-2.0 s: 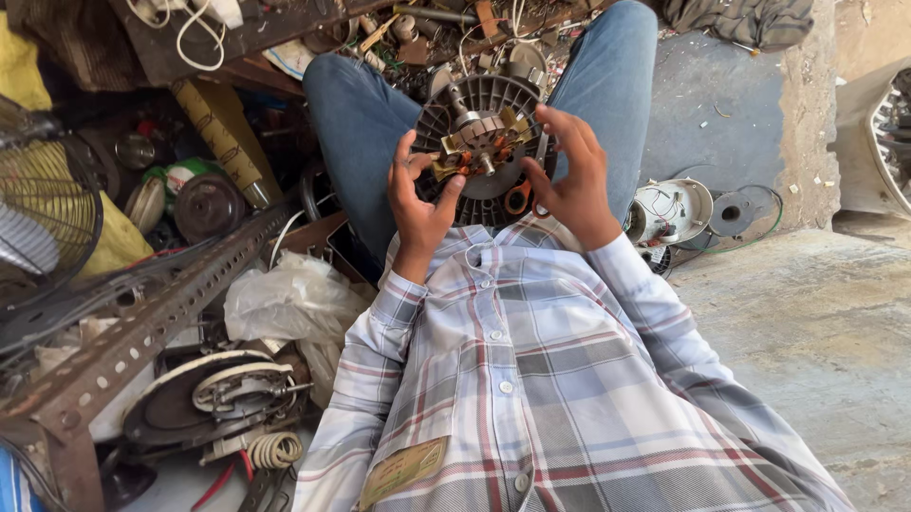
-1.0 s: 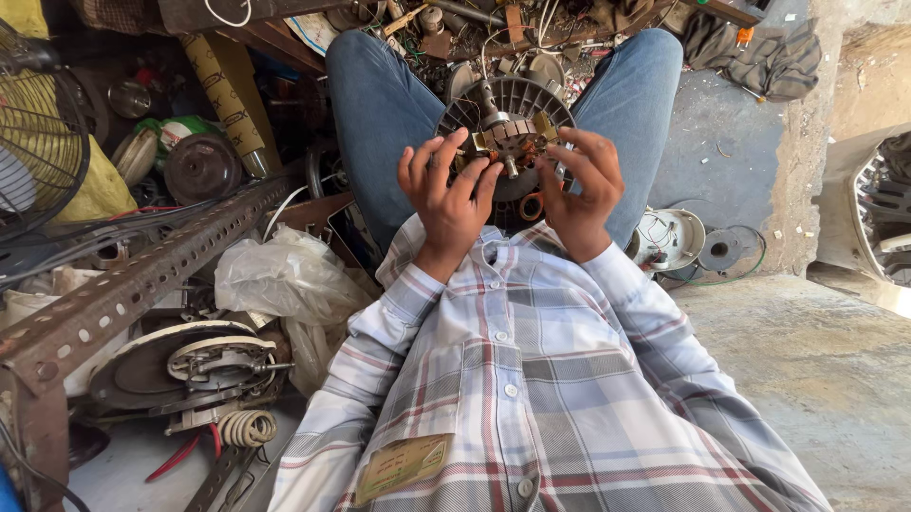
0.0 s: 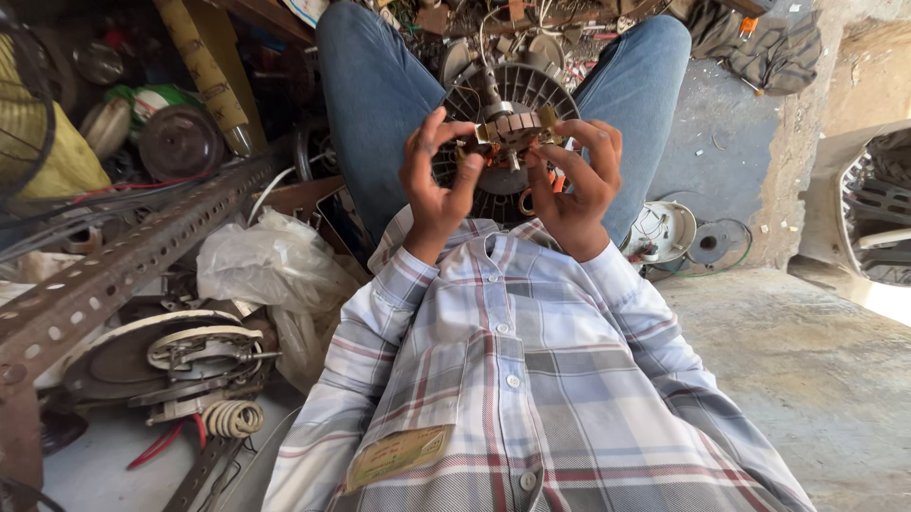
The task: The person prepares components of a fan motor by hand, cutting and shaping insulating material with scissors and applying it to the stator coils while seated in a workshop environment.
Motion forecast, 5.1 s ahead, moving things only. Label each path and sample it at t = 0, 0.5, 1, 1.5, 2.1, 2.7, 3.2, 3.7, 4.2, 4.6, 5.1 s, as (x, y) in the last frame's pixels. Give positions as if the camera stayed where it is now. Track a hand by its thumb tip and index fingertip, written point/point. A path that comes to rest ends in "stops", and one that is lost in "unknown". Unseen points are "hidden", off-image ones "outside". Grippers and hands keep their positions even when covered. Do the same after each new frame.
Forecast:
fan motor stator with copper coils and shaft: (510, 132) (489, 168) (463, 137) (486, 144) (491, 168) (502, 170) (497, 178) (498, 177) (497, 175) (502, 170) (500, 165)
left hand: (477, 159)/(443, 113) (489, 196)/(446, 141) (459, 181)/(402, 125) (491, 192)/(432, 129) (445, 196)/(408, 159) (456, 186)/(442, 153) (464, 208)/(451, 172) (459, 200)/(450, 175) (457, 197)/(449, 172) (462, 196)/(451, 173) (454, 192)/(447, 163)
right hand: (532, 155)/(542, 150) (534, 176)/(532, 150) (521, 166)/(532, 148) (529, 182)/(558, 117) (578, 182)/(613, 132) (595, 166)/(585, 129) (594, 162)/(577, 140) (604, 169)/(585, 141) (608, 160)/(584, 139) (594, 157)/(569, 146) (584, 162)/(563, 156)

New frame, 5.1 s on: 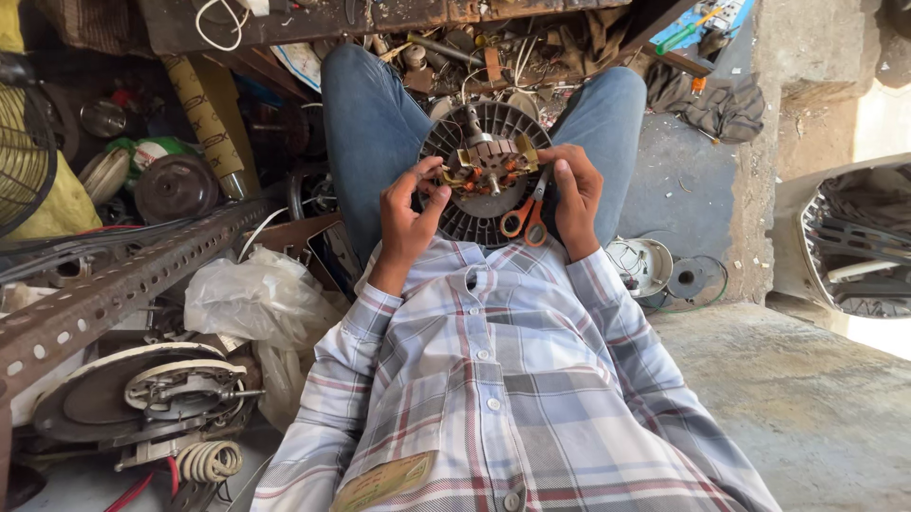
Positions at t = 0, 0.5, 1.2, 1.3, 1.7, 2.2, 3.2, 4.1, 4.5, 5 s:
fan motor stator with copper coils and shaft: (488, 164) (476, 193) stops
large yellow insulation sheet: outside outside outside outside outside outside outside (311, 19) (466, 176) (549, 297)
small yellow insulation strip: outside outside outside outside outside outside outside outside (542, 279) (498, 279)
left hand: (447, 188)/(441, 164) (483, 296)/(494, 260) (351, 148)/(343, 136) (364, 130)/(358, 116) (358, 115)/(357, 101) (342, 106)/(345, 95) (400, 115)/(378, 86) (336, 139)/(350, 159) (427, 218)/(429, 211) (503, 290)/(502, 290)
right hand: (561, 165)/(543, 161) (588, 181)/(573, 156) (557, 116)/(554, 110) (525, 86)/(526, 72) (481, 12)/outside outside (476, 116)/(469, 112) outside (573, 251)/(581, 242) (509, 280)/(532, 257)

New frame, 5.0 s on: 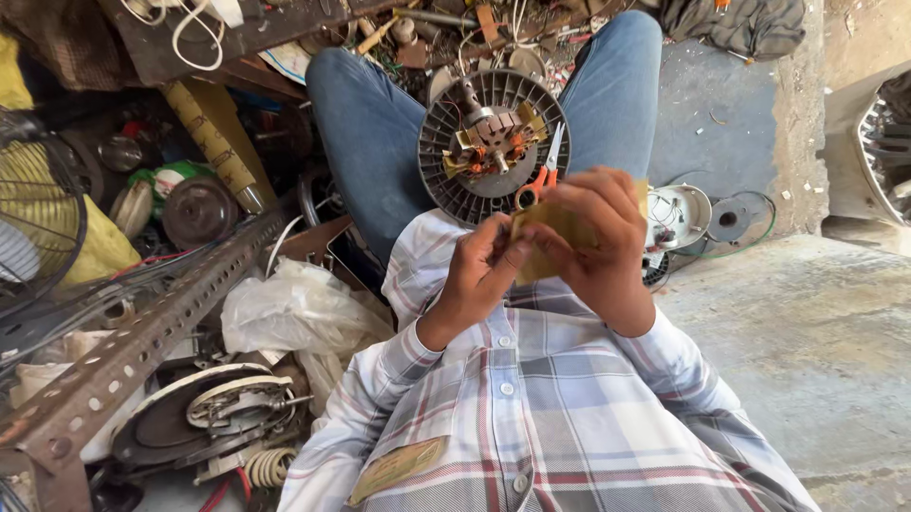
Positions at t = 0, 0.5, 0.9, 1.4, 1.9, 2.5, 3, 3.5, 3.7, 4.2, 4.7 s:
large yellow insulation sheet: (569, 230) (564, 230) (572, 230) (552, 192) (569, 202) (569, 204) (570, 205) (570, 209) (525, 189) (427, 139) (432, 151)
small yellow insulation strip: (521, 230) (503, 231) (503, 235) (477, 216) (490, 223) (490, 225) (490, 227) (489, 229) (449, 224) (354, 210) (359, 209)
left hand: (529, 240)/(528, 241) (516, 235)/(516, 230) (511, 237)/(518, 224) (493, 222)/(494, 209) (493, 222)/(492, 230) (491, 225)/(492, 232) (491, 225)/(492, 232) (494, 230)/(489, 241) (456, 223)/(459, 231) (367, 210)/(375, 220) (376, 211)/(381, 227)
right hand: (531, 228)/(551, 196) (511, 284)/(508, 205) (508, 282)/(501, 212) (529, 254)/(529, 245) (518, 246)/(525, 221) (515, 250)/(524, 225) (514, 250)/(522, 225) (514, 254)/(518, 228) (554, 230)/(559, 197) (512, 209)/(522, 172) (541, 194)/(538, 172)

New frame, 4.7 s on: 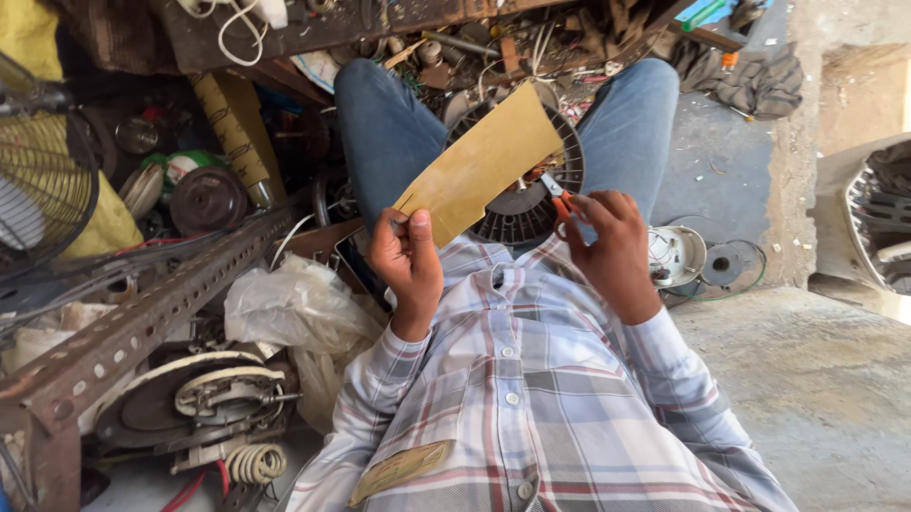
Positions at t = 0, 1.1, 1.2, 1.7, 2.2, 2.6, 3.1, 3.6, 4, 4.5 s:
orange-handled scissors: (564, 203) (605, 304) (539, 290) (514, 288) (510, 287) (489, 282) (461, 293) (463, 290) stops
large yellow insulation sheet: (478, 164) (537, 174) (531, 169) (325, 133) (383, 137) (486, 162) (517, 172) (518, 166) (518, 169) (528, 174)
small yellow insulation strip: (407, 208) hidden hidden hidden hidden hidden (461, 215) (458, 214) (461, 217) (468, 220)
left hand: (418, 212)/(418, 229) (476, 208)/(478, 209) (469, 214)/(463, 237) (292, 208)/(302, 213) (340, 204)/(348, 209) (427, 210)/(429, 223) (457, 213)/(455, 230) (455, 212)/(455, 228) (455, 214)/(457, 229) (466, 217)/(466, 235)
right hand: (571, 218)/(572, 196) (558, 319)/(538, 267) (534, 317)/(519, 284) (521, 318)/(508, 291) (518, 318)/(517, 281) (525, 314)/(501, 284) (518, 309)/(496, 288) (516, 312)/(501, 289) (517, 308)/(500, 288) (517, 297)/(505, 282)

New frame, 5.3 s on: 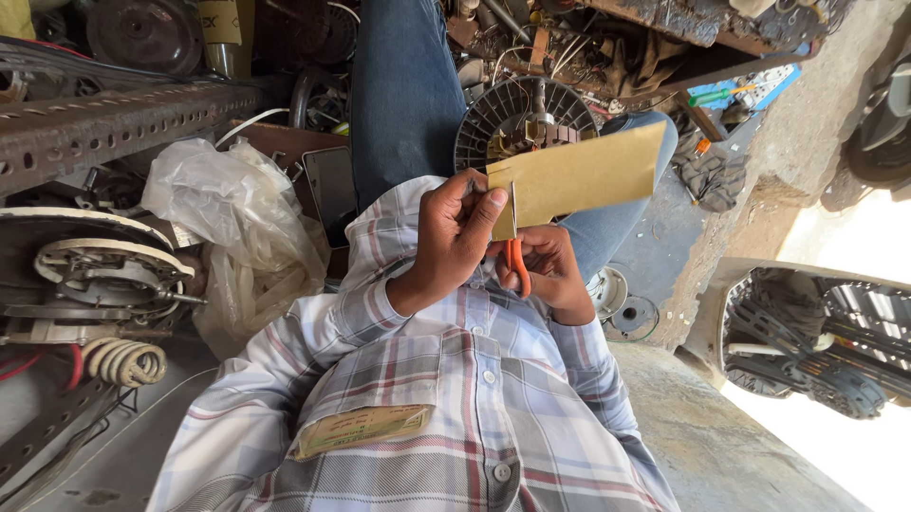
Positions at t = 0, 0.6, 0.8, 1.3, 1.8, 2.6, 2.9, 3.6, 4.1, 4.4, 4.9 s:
orange-handled scissors: (515, 252) (530, 248) (532, 245) (534, 247) (540, 242) (540, 243) (542, 232) (539, 235) (678, 178) (609, 187) (534, 282)
large yellow insulation sheet: (575, 175) (569, 168) (572, 166) (567, 163) (563, 170) (560, 168) (561, 164) (563, 168) (558, 198) stops
small yellow insulation strip: (500, 196) (513, 209) (514, 210) (517, 212) (519, 220) (518, 221) (517, 220) (517, 220) (485, 195) (477, 201) (475, 251)
left hand: (501, 191)/(498, 207) (511, 202)/(516, 210) (513, 203)/(518, 212) (516, 204)/(510, 219) (518, 206)/(525, 218) (515, 208)/(530, 214) (515, 210)/(524, 220) (513, 209)/(529, 214) (484, 182)/(462, 206) (477, 188)/(448, 202) (477, 248)/(504, 254)
right hand: (504, 279)/(492, 252) (523, 269)/(523, 242) (524, 266)/(521, 249) (525, 267)/(521, 243) (536, 276)/(526, 258) (531, 270)/(530, 250) (544, 268)/(538, 250) (526, 263)/(522, 225) (641, 197)/(679, 166) (585, 204)/(614, 180) (529, 317)/(519, 280)

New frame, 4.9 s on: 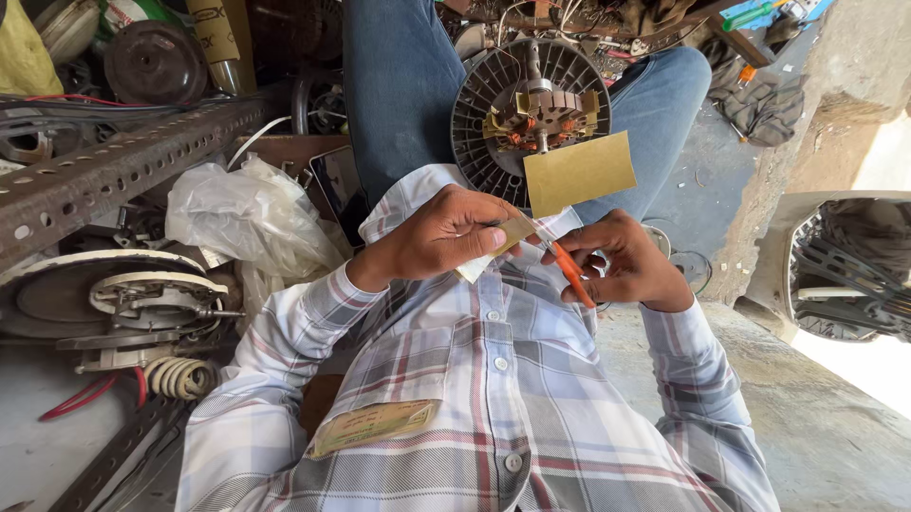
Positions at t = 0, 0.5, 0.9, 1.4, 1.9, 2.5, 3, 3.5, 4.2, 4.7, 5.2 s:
orange-handled scissors: (565, 263) (560, 264) (558, 261) (560, 260) (558, 257) (554, 256) (588, 245) (652, 168) (702, 174) (707, 184) (716, 181)
large yellow insulation sheet: (579, 172) (579, 172) (579, 172) (579, 172) (579, 172) (579, 172) (579, 172) (583, 177) (634, 171) (644, 175) (655, 168)
small yellow insulation strip: (498, 245) (491, 248) (489, 247) (486, 247) (481, 251) (480, 251) (470, 238) (469, 131) (445, 98) outside hidden
narrow yellow insulation strip: hidden hidden hidden hidden hidden hidden hidden (482, 159) (479, 134) stops
left hand: (499, 242)/(529, 241) (493, 241)/(529, 232) (492, 240)/(527, 232) (490, 240)/(523, 241) (488, 242)/(523, 241) (487, 243)/(516, 246) (473, 225)/(491, 220) (473, 152)/(462, 149) (453, 87)/(448, 96) outside (426, 82)/(402, 81)
right hand: (566, 300)/(550, 264) (560, 304)/(544, 268) (560, 300)/(544, 266) (564, 287)/(548, 265) (574, 285)/(550, 263) (560, 288)/(542, 261) (581, 269)/(575, 229) (633, 185)/(651, 160) (677, 181)/(693, 166) (682, 190)/(702, 174) (696, 182)/(707, 174)

